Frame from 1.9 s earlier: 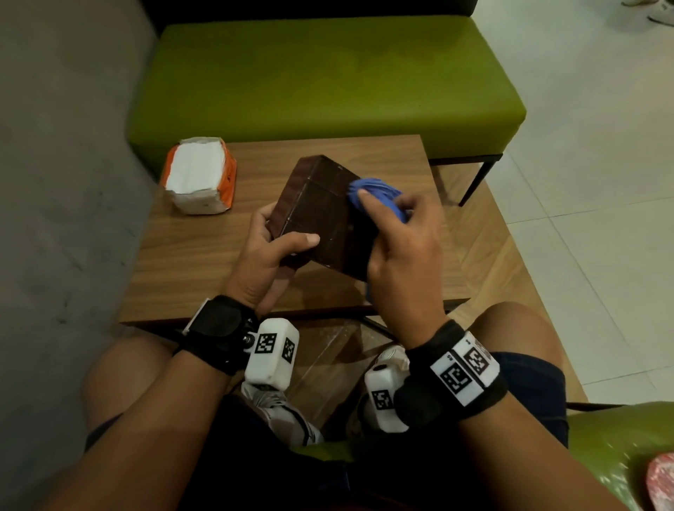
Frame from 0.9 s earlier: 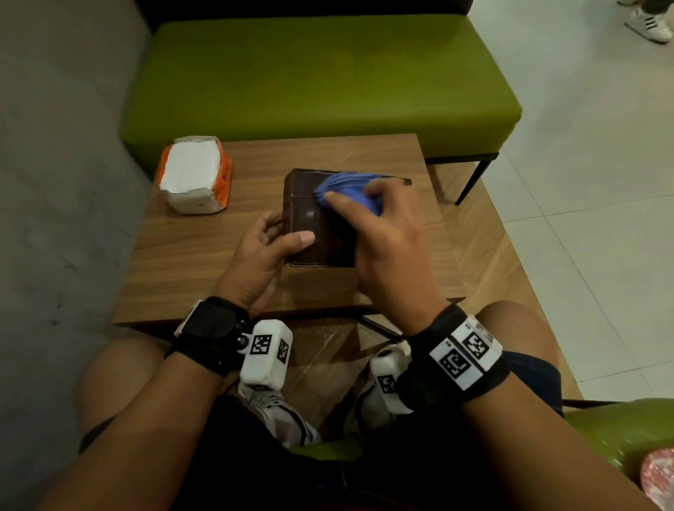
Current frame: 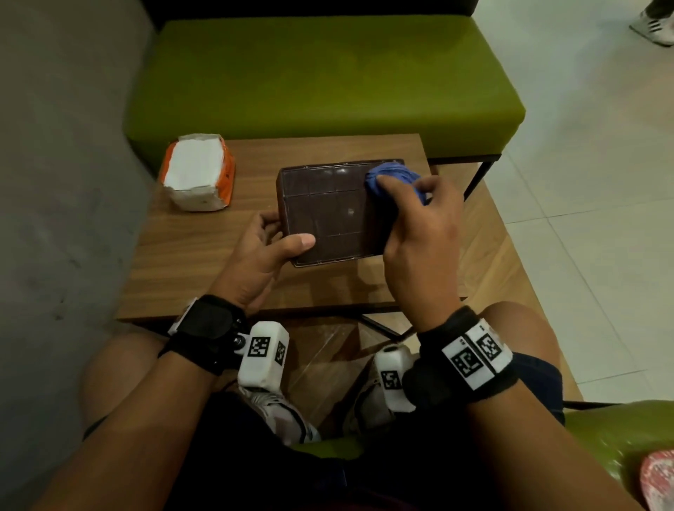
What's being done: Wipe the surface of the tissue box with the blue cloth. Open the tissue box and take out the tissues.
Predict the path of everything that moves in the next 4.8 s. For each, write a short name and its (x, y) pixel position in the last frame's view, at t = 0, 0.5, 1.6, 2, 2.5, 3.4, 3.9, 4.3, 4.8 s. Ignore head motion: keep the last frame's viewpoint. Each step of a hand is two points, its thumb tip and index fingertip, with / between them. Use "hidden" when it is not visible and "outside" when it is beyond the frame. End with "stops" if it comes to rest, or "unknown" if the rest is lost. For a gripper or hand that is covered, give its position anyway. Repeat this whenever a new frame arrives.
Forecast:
dark brown tissue box: (337, 214) (332, 223) (298, 237) (303, 234) (303, 226) (306, 224) (306, 229) (309, 222) (309, 222)
flat dark brown box lid: (340, 212) (336, 221) (295, 218) (299, 214) (300, 206) (303, 205) (303, 200) (292, 196) (197, 271)
blue cloth: (393, 180) (382, 211) (384, 179) (394, 194) stops
left hand: (306, 237)/(291, 214) (309, 241)/(298, 224) (259, 220)/(262, 232) (264, 219)/(266, 219) (272, 220)/(260, 194) (272, 219)/(259, 194) (267, 213)/(255, 192) (243, 201)/(256, 195) (156, 273)/(155, 275)
right hand: (400, 213)/(389, 180) (386, 220)/(381, 184) (380, 190)/(399, 160) (338, 216)/(339, 197) (332, 208)/(349, 189) (328, 205)/(347, 184) (334, 203)/(347, 186) (345, 185)/(328, 193) (243, 264)/(251, 271)

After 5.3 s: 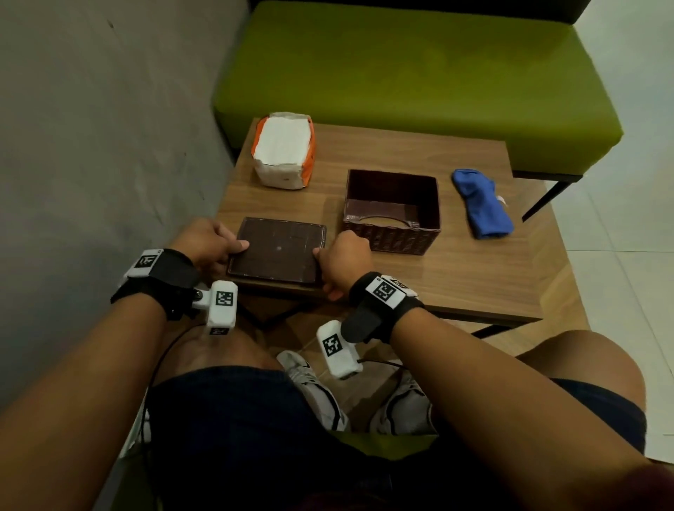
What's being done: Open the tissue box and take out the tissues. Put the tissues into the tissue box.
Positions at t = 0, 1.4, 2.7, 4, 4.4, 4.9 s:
flat dark brown box lid: (278, 250) (263, 228) stops
orange and white tissue pack: (284, 152) (299, 162) (296, 154) stops
stack of white tissues: (283, 140) (293, 149) (280, 96) (365, 162) (371, 167) (373, 167)
left hand: (246, 246)/(235, 247) (294, 148)/(277, 146) (284, 89)/(277, 95) (341, 142)/(349, 142) (347, 151)/(338, 147) (353, 150)/(338, 154)
right hand: (315, 252)/(326, 263) (321, 157)/(317, 162) (312, 49)/(321, 87) (392, 110)/(396, 131) (397, 132)/(391, 150) (395, 149)/(404, 147)

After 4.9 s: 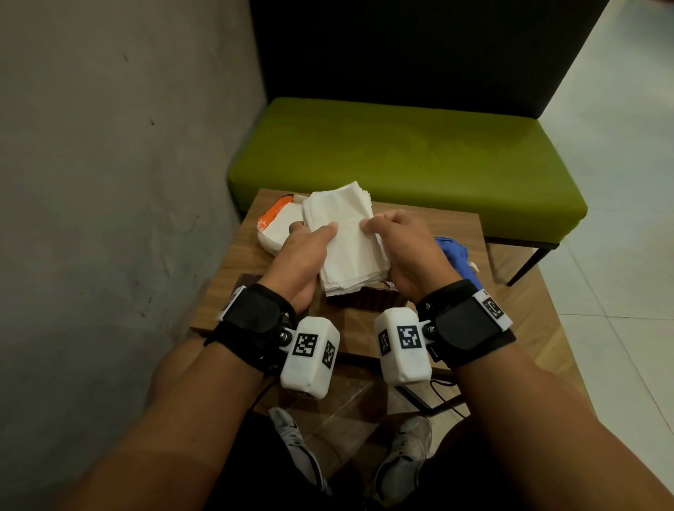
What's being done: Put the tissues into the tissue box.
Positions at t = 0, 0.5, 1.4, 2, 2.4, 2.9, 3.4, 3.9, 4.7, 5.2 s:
stack of white tissues: (347, 238) (347, 240) (355, 252) (356, 271) (357, 266) (369, 248) (371, 259) (368, 271) (371, 272) (376, 272)
left hand: (331, 224)/(321, 225) (328, 235)/(324, 231) (334, 242)/(338, 240) (338, 256)/(343, 260) (340, 255)/(341, 250) (352, 243)/(345, 242) (356, 258)/(336, 250) (346, 274)/(338, 240) (347, 276)/(343, 261) (352, 277)/(349, 261)
right hand: (362, 225)/(369, 224) (367, 217)/(366, 222) (372, 244)/(363, 240) (388, 232)/(376, 248) (387, 237)/(384, 243) (401, 249)/(406, 240) (405, 257)/(406, 247) (399, 262)/(396, 257) (406, 263)/(404, 262) (409, 262)/(403, 260)

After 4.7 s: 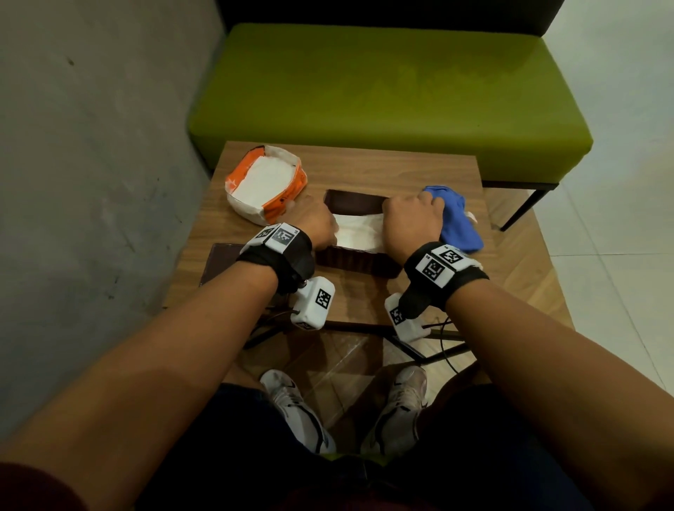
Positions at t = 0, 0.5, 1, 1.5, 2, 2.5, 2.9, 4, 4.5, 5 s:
stack of white tissues: (263, 181) (263, 181) (263, 181) (263, 181) (263, 181) (254, 170) (250, 172) (235, 131) (273, 143) (334, 151)
left hand: (333, 237)/(328, 221) (339, 239)/(335, 220) (339, 238)/(337, 211) (339, 238)/(335, 213) (287, 189)/(290, 194) (258, 184)/(246, 179) (261, 189)/(243, 181) (230, 140)/(235, 141) (265, 147)/(269, 149) (302, 110)/(334, 132)
right hand: (398, 219)/(395, 218) (401, 218)/(394, 216) (401, 237)/(399, 223) (402, 234)/(399, 229) (361, 165)/(369, 183) (272, 175)/(257, 164) (264, 184)/(258, 162) (269, 83)/(282, 118) (288, 92)/(290, 118) (348, 118)/(344, 110)

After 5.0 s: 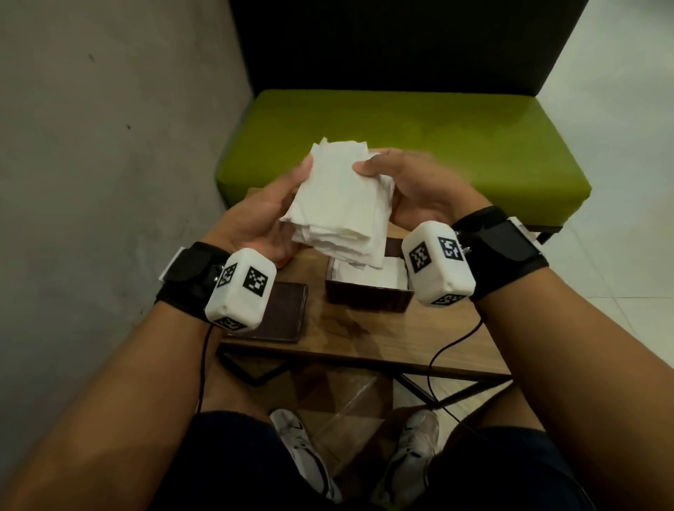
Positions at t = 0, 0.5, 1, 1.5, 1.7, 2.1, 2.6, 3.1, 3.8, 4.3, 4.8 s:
stack of white tissues: (340, 202) (365, 235) (356, 230) (354, 238) (349, 238) (355, 236) (354, 242) (374, 228) (344, 241) (347, 244) (337, 247)
left hand: (315, 168)/(341, 184) (350, 200)/(371, 207) (348, 221)/(357, 213) (328, 211)/(340, 216) (325, 217)/(338, 217) (329, 219)/(338, 219) (331, 221)/(335, 215) (333, 225)/(337, 233) (328, 224)/(349, 225) (316, 224)/(338, 225) (326, 235)/(335, 228)
right hand: (353, 174)/(350, 167) (366, 200)/(374, 181) (384, 187)/(371, 217) (378, 214)/(382, 217) (370, 225)/(385, 229) (386, 225)/(396, 234) (378, 220)/(392, 230) (380, 222)/(389, 221) (348, 219)/(371, 219) (387, 224)/(388, 225) (375, 210)/(393, 211)

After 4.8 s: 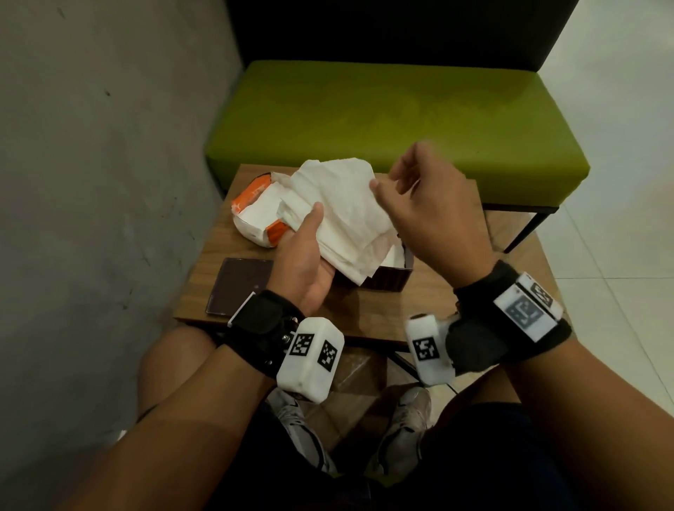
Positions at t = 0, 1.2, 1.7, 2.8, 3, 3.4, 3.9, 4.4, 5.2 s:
stack of white tissues: (337, 217) (336, 234) (330, 224) (337, 239) (338, 242) (337, 240) (342, 237) (337, 225) (344, 228)
left hand: (323, 209)/(332, 202) (267, 202)/(333, 201) (292, 198)/(342, 199) (309, 217)/(350, 217) (325, 231)/(345, 227) (314, 226)/(343, 223) (318, 226)/(334, 222) (302, 219)/(320, 207) (314, 226)/(333, 215)
right hand: (376, 181)/(395, 182) (360, 212)/(362, 218) (340, 253)/(344, 245) (346, 258)/(352, 259) (359, 248)/(360, 244) (361, 276)/(366, 264) (396, 247)/(398, 249) (388, 268)/(394, 273) (379, 199)/(347, 217)

